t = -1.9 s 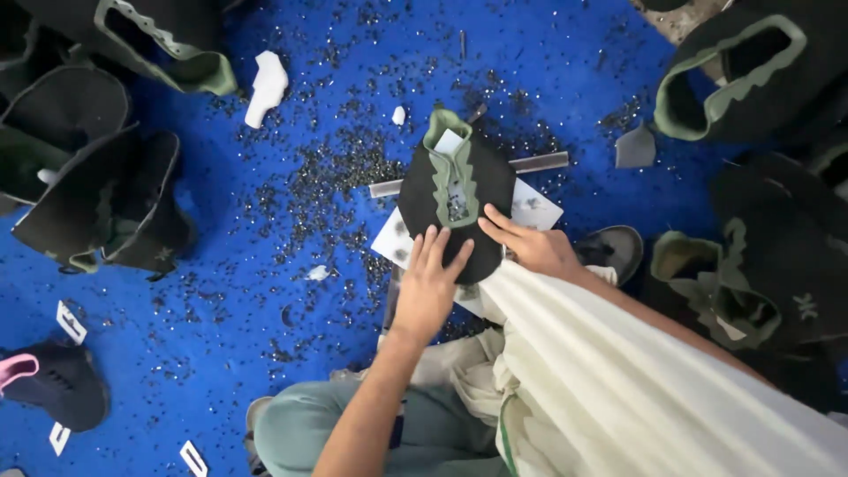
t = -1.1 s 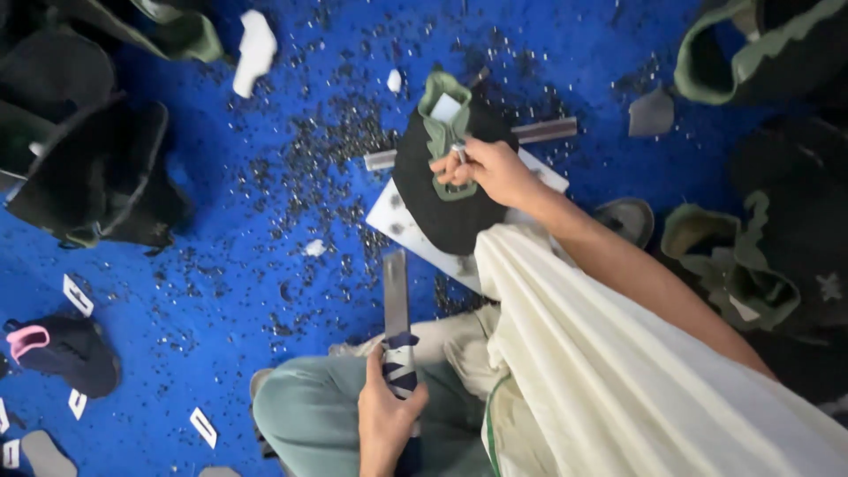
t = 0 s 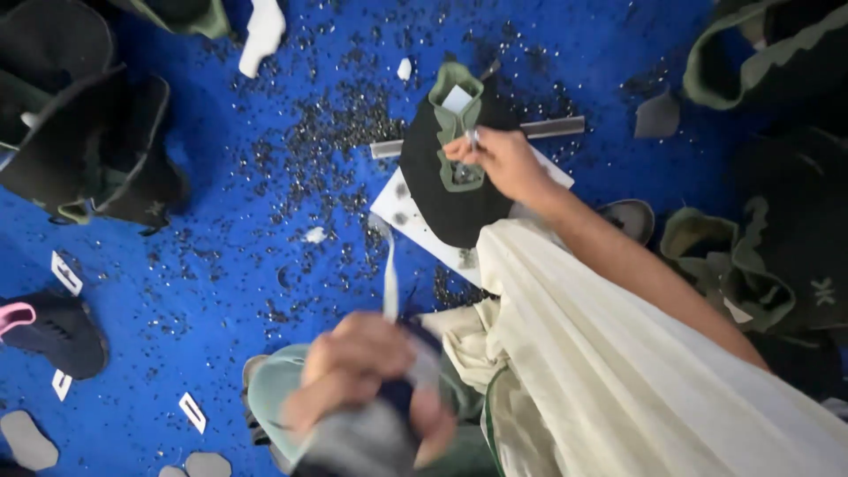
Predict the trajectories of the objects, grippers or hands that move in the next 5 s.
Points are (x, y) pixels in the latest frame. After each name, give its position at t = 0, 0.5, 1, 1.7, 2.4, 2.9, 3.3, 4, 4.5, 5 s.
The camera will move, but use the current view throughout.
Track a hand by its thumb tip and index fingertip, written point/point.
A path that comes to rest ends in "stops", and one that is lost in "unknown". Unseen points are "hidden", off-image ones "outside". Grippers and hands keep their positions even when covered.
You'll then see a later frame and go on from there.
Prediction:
metal hole punch: (473, 142) (472, 123) (478, 100) (473, 88) (444, 148) (451, 133) (452, 123) (454, 104) (449, 106) (504, 97)
flat metal bar with wrapped handle: (364, 437) (339, 404) (334, 280) (331, 415) (281, 423) (391, 261) (419, 235) (410, 233) (411, 226) (437, 178)
left hand: (440, 390)/(364, 372) (454, 315)/(403, 309) (443, 307)/(404, 308) (418, 335)/(355, 341) (427, 392)/(394, 378) (432, 305)/(402, 304) (429, 283)/(405, 277) (438, 281)/(410, 275) (438, 272)/(413, 254) (443, 243)/(411, 226)
right hand: (468, 150)/(458, 148) (463, 127)/(459, 131) (470, 98)/(465, 106) (460, 95)/(454, 99) (435, 155)/(429, 159) (439, 138)/(437, 152) (439, 174)/(423, 165) (439, 108)/(433, 114) (442, 105)/(431, 104) (444, 116)/(438, 105)

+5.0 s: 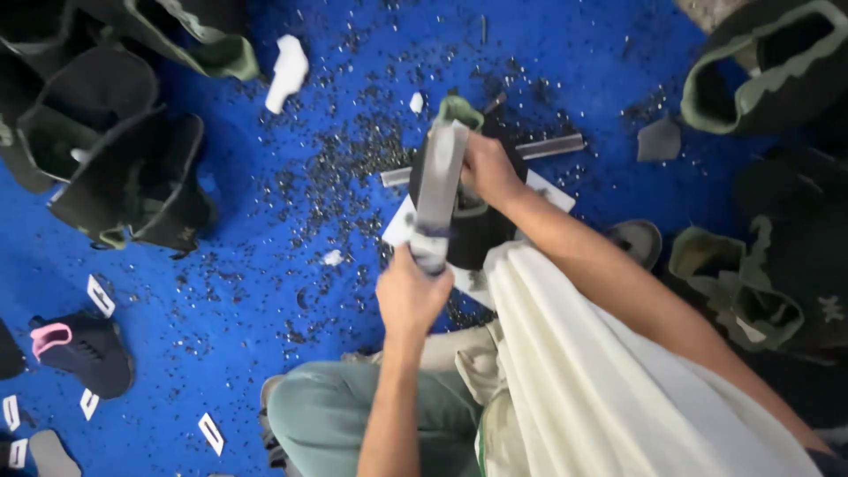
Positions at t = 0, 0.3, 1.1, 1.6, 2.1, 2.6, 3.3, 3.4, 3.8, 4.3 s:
metal hole punch: (497, 129) (526, 123) hidden hidden hidden (554, 192) (572, 149) (555, 145) (489, 165) (477, 190)
flat metal bar with wrapped handle: (436, 205) (404, 345) (404, 342) (404, 342) (404, 342) (404, 342) (404, 342) (404, 342) (417, 316) (358, 402)
black shoe upper with green trim: (768, 69) (768, 69) (515, 90) (430, 139) (441, 174) (468, 181) stops
left hand: (444, 266)/(413, 251) (410, 391)/(372, 356) (419, 138)/(342, 81) (396, 154)/(394, 140) (445, 260)/(452, 219) (445, 205)/(413, 186) (436, 227)/(394, 187) (421, 262)/(381, 223) (434, 374)/(396, 327) (442, 380)/(377, 327)
right hand: (442, 148)/(435, 139) (533, 104)/(518, 107) (543, 178)/(540, 174) (462, 136)/(457, 116) (494, 225)/(472, 194) (564, 198)/(548, 175) (553, 154)/(546, 147) (548, 155)/(538, 144) (482, 172)/(479, 175) (476, 195)/(459, 183)

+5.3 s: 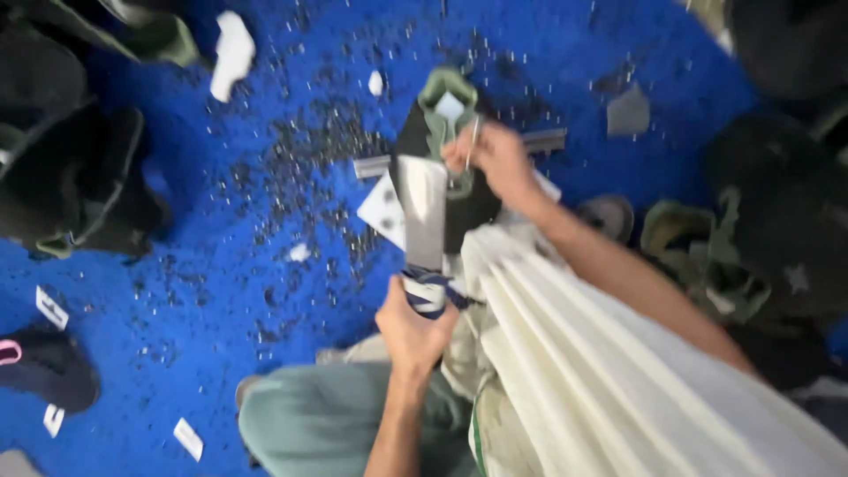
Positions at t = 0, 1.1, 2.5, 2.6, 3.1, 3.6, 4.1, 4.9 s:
metal hole punch: (472, 143) (472, 114) (442, 169) (444, 137) (440, 152) (439, 136) (485, 116) (556, 84)
flat metal bar with wrapped handle: (424, 238) (418, 227) (409, 252) (376, 247) (404, 241) (410, 223) (425, 198) (396, 326)
left hand: (449, 290)/(424, 277) (450, 281)/(418, 259) (435, 297)/(406, 287) (421, 300)/(393, 295) (434, 297)/(409, 284) (432, 273)/(408, 261) (439, 260)/(409, 239) (404, 372)/(366, 336)
right hand: (460, 150)/(452, 155) (460, 117)/(447, 117) (435, 181)/(420, 171) (436, 141)/(432, 150) (430, 153)/(421, 154) (435, 153)/(420, 140) (433, 135)/(417, 123) (571, 63)/(548, 70)

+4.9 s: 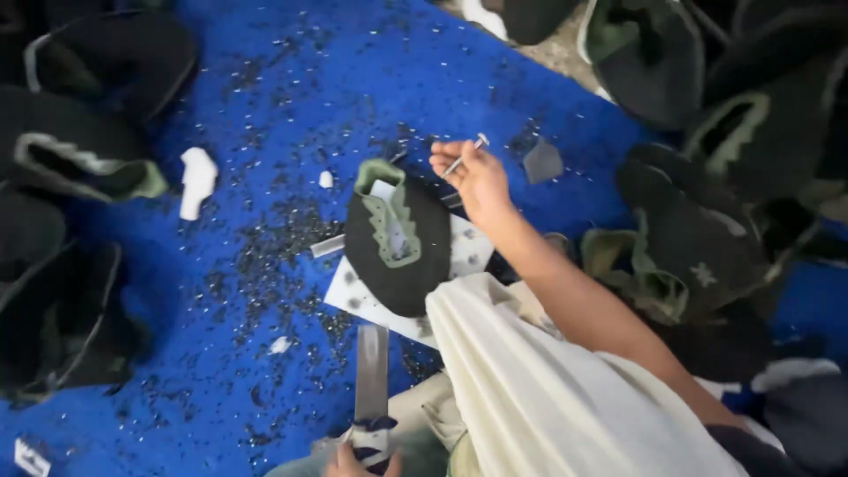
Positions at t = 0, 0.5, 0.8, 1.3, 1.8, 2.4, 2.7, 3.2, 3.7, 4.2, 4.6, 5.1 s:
metal hole punch: (464, 156) (660, 70) (681, 64) (494, 169) (413, 130) (451, 268) (403, 216) (398, 228) (416, 201) (404, 197) (395, 194) (393, 183)
flat metal bar with wrapped handle: (371, 404) (376, 380) (376, 380) (376, 380) (376, 380) (376, 380) (376, 380) (308, 365) (363, 324) (402, 286) outside outside
black shoe upper with green trim: (396, 238) (276, 79) hidden hidden hidden hidden hidden hidden hidden hidden hidden hidden
black shoe upper with green trim: (645, 60) (645, 60) (635, 40) (375, 244) (365, 156) (391, 235) (371, 238) stops
left hand: (395, 451)/(350, 422) (178, 121)/(173, 96) (334, 234)/(335, 229) (351, 255)/(341, 243) (336, 185)/(351, 154) (422, 329)/(418, 298) (400, 425)/(354, 385) (397, 438)/(325, 390) (404, 367)/(380, 366) (423, 343)/(391, 327) (376, 384)/(337, 389) (369, 376)/(329, 394)
right hand: (470, 138)/(453, 147) (647, 70)/(665, 43) (673, 75)/(679, 64) (447, 217)/(435, 143) (406, 137)/(378, 116) (458, 276)/(432, 263) (401, 224)/(399, 228) (398, 238)/(384, 235) (409, 191)/(404, 199) (402, 238)/(380, 238) (392, 205)/(386, 208) (386, 189)/(383, 193)

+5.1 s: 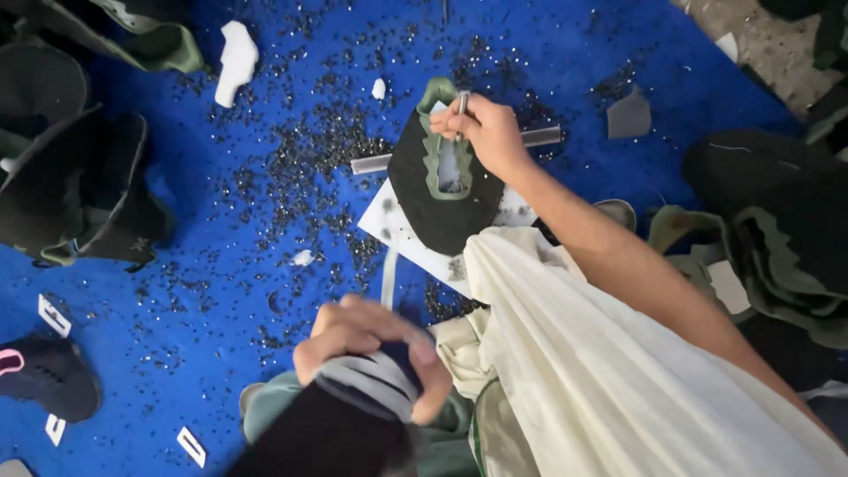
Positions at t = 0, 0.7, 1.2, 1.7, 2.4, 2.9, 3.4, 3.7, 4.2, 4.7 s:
metal hole punch: (462, 109) (451, 123) (430, 151) (435, 149) (431, 130) (435, 112) (434, 96) (424, 123) (563, 147) outside
flat metal bar with wrapped handle: (331, 424) (381, 343) (307, 303) (394, 248) (321, 441) (315, 445) (270, 318) (383, 261) (387, 319) (387, 319)
left hand: (416, 328)/(367, 336) (445, 267)/(406, 253) (417, 346)/(373, 345) (427, 296)/(400, 291) (426, 339)/(374, 351) (418, 323)/(369, 313) (421, 323)/(370, 323) (423, 258)/(391, 250) (393, 297)/(356, 268) (258, 15)/outside
right hand: (452, 114)/(449, 119) (442, 126)/(436, 122) (422, 155)/(417, 160) (424, 159)/(423, 163) (422, 132)/(417, 136) (424, 110)/(419, 117) (424, 94)/(420, 104) (414, 126)/(409, 117) (579, 127)/(553, 132) (834, 108)/outside

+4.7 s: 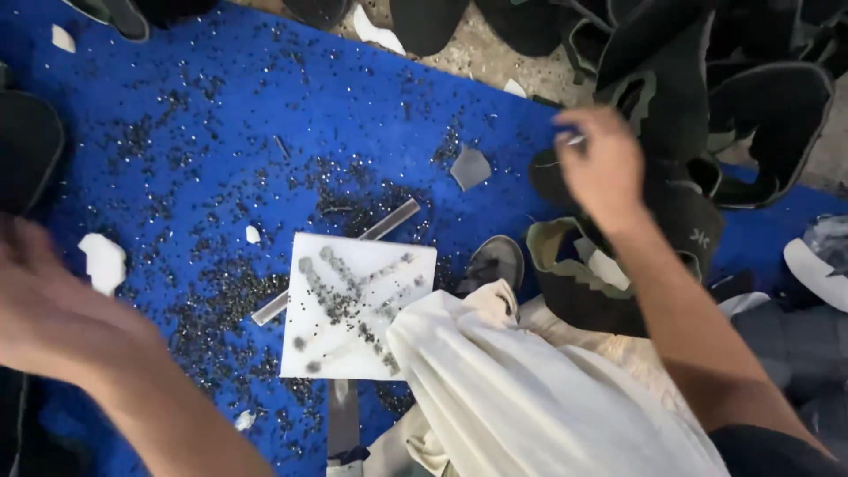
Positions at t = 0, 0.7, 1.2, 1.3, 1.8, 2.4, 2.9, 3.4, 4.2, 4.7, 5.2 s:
metal hole punch: (575, 139) (432, 201) (324, 248) (287, 190) (310, 236) (330, 278) (334, 303) (323, 264) (313, 266) (305, 244) (307, 233)
flat metal bar with wrapped handle: (343, 444) (343, 444) (343, 444) (343, 444) (343, 444) (350, 446) outside (271, 443) outside outside outside
black shoe upper with green trim: (649, 212) (297, 306) (285, 330) (233, 269) (310, 297) (305, 310) stops
left hand: (58, 273)/(35, 239) (310, 388)/(265, 364) (217, 362)/(211, 328) (184, 312)/(174, 276) (359, 376)/(347, 336) outside/(320, 476) outside (347, 471)/outside (341, 439)/(299, 451) (316, 469)/outside (325, 461)/outside
right hand: (560, 137)/(561, 117) (396, 339)/(372, 335) (319, 276)/(284, 258) (286, 231)/(251, 212) (388, 315)/(356, 290) (329, 289)/(328, 292) (334, 304)/(317, 308) (317, 264)/(316, 271) (315, 272)/(304, 275) (303, 253)/(302, 257) (299, 229)/(296, 237)

